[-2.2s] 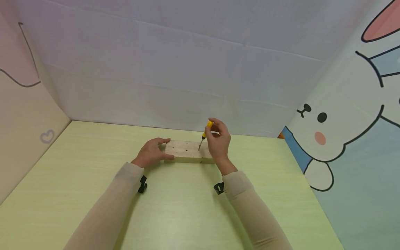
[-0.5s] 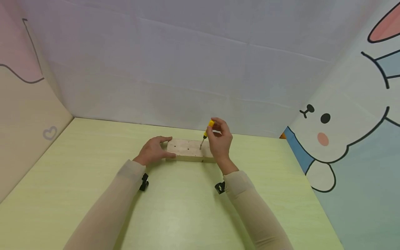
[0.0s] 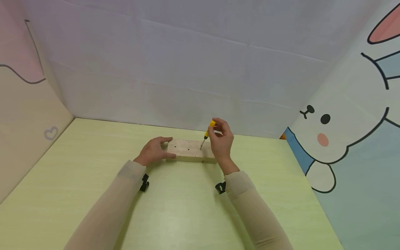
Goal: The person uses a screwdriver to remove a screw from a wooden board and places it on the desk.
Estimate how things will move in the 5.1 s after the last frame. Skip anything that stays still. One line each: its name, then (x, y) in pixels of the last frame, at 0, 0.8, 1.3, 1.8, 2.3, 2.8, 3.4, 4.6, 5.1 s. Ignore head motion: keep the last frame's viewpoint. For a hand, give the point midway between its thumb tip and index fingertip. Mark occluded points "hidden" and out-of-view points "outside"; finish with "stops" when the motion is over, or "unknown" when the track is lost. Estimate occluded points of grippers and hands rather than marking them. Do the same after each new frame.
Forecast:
yellow-handled screwdriver: (208, 133) (207, 131) (208, 130) (208, 128) (211, 127) (217, 125) (225, 125) (240, 128) (244, 129)
right hand: (210, 123) (208, 122) (208, 122) (209, 120) (213, 118) (218, 116) (225, 114) (240, 117) (245, 118)

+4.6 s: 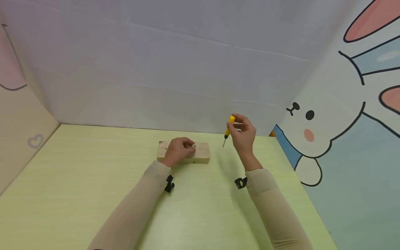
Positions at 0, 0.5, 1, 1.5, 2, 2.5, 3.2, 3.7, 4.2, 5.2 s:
yellow-handled screwdriver: (228, 130) (232, 131) (235, 132) (234, 132) (233, 131) (235, 131) (239, 135) (240, 138) (237, 142) (231, 154)
small metal screw: (194, 147) hidden hidden hidden (178, 134) (164, 131) (143, 133) (133, 136) (128, 143) hidden
left hand: (194, 148) (195, 148) (195, 147) (191, 141) (181, 134) (165, 130) (144, 133) (134, 136) (130, 143) (128, 150)
right hand: (228, 119) (233, 120) (235, 121) (234, 120) (233, 120) (235, 119) (238, 122) (237, 124) (234, 129) (225, 143)

